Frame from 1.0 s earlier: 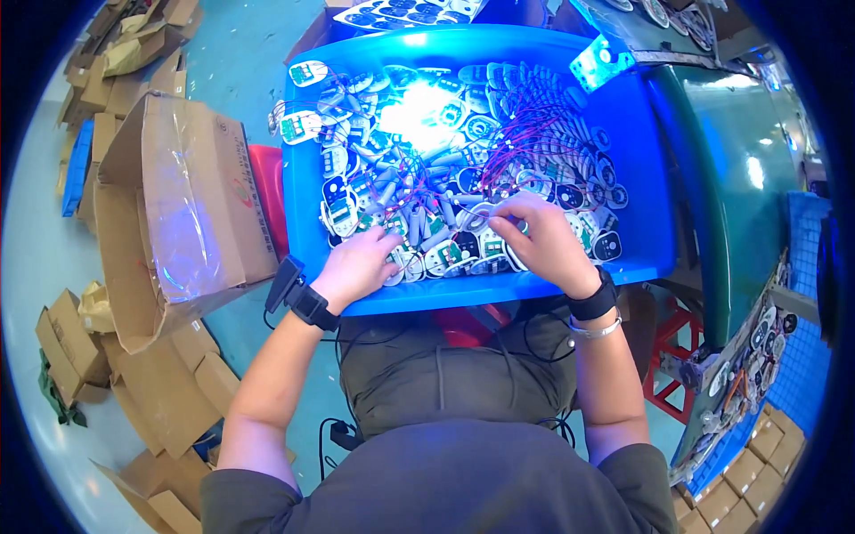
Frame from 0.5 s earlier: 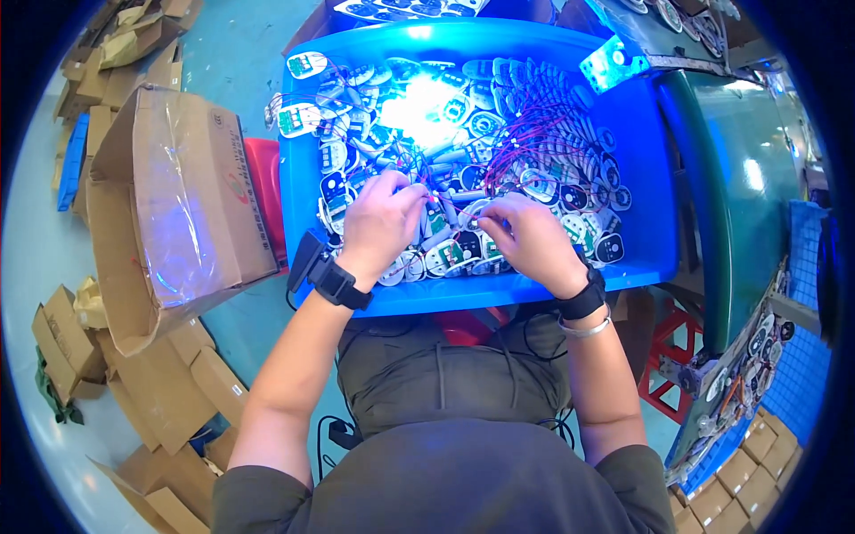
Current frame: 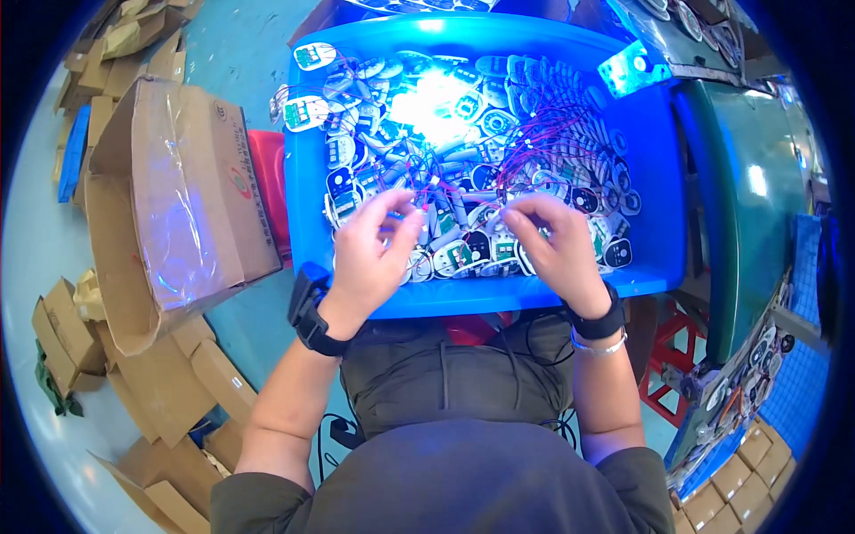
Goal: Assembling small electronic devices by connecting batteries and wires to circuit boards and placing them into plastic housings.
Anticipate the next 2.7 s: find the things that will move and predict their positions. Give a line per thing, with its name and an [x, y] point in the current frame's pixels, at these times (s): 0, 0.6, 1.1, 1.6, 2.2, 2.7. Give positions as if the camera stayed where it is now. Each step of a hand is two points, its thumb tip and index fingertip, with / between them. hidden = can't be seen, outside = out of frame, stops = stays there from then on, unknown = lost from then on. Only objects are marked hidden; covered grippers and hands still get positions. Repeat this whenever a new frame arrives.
thin wire lead with white connector: [419, 204] [457, 235] [473, 227] [459, 237] [510, 249] [501, 285]
white housing with green circuit board: hidden hidden [396, 262] [396, 251] [396, 239] [416, 249]
left hand: [413, 217]/[418, 202] [449, 234]/[454, 230] [382, 207]/[381, 196] [448, 240]/[448, 229] [399, 263]/[403, 255] [397, 250]/[399, 233]
right hand: [508, 217]/[505, 212] [471, 244]/[472, 203] [484, 244]/[484, 217] [471, 252]/[471, 234] [522, 255]/[523, 247] [516, 291]/[518, 284]

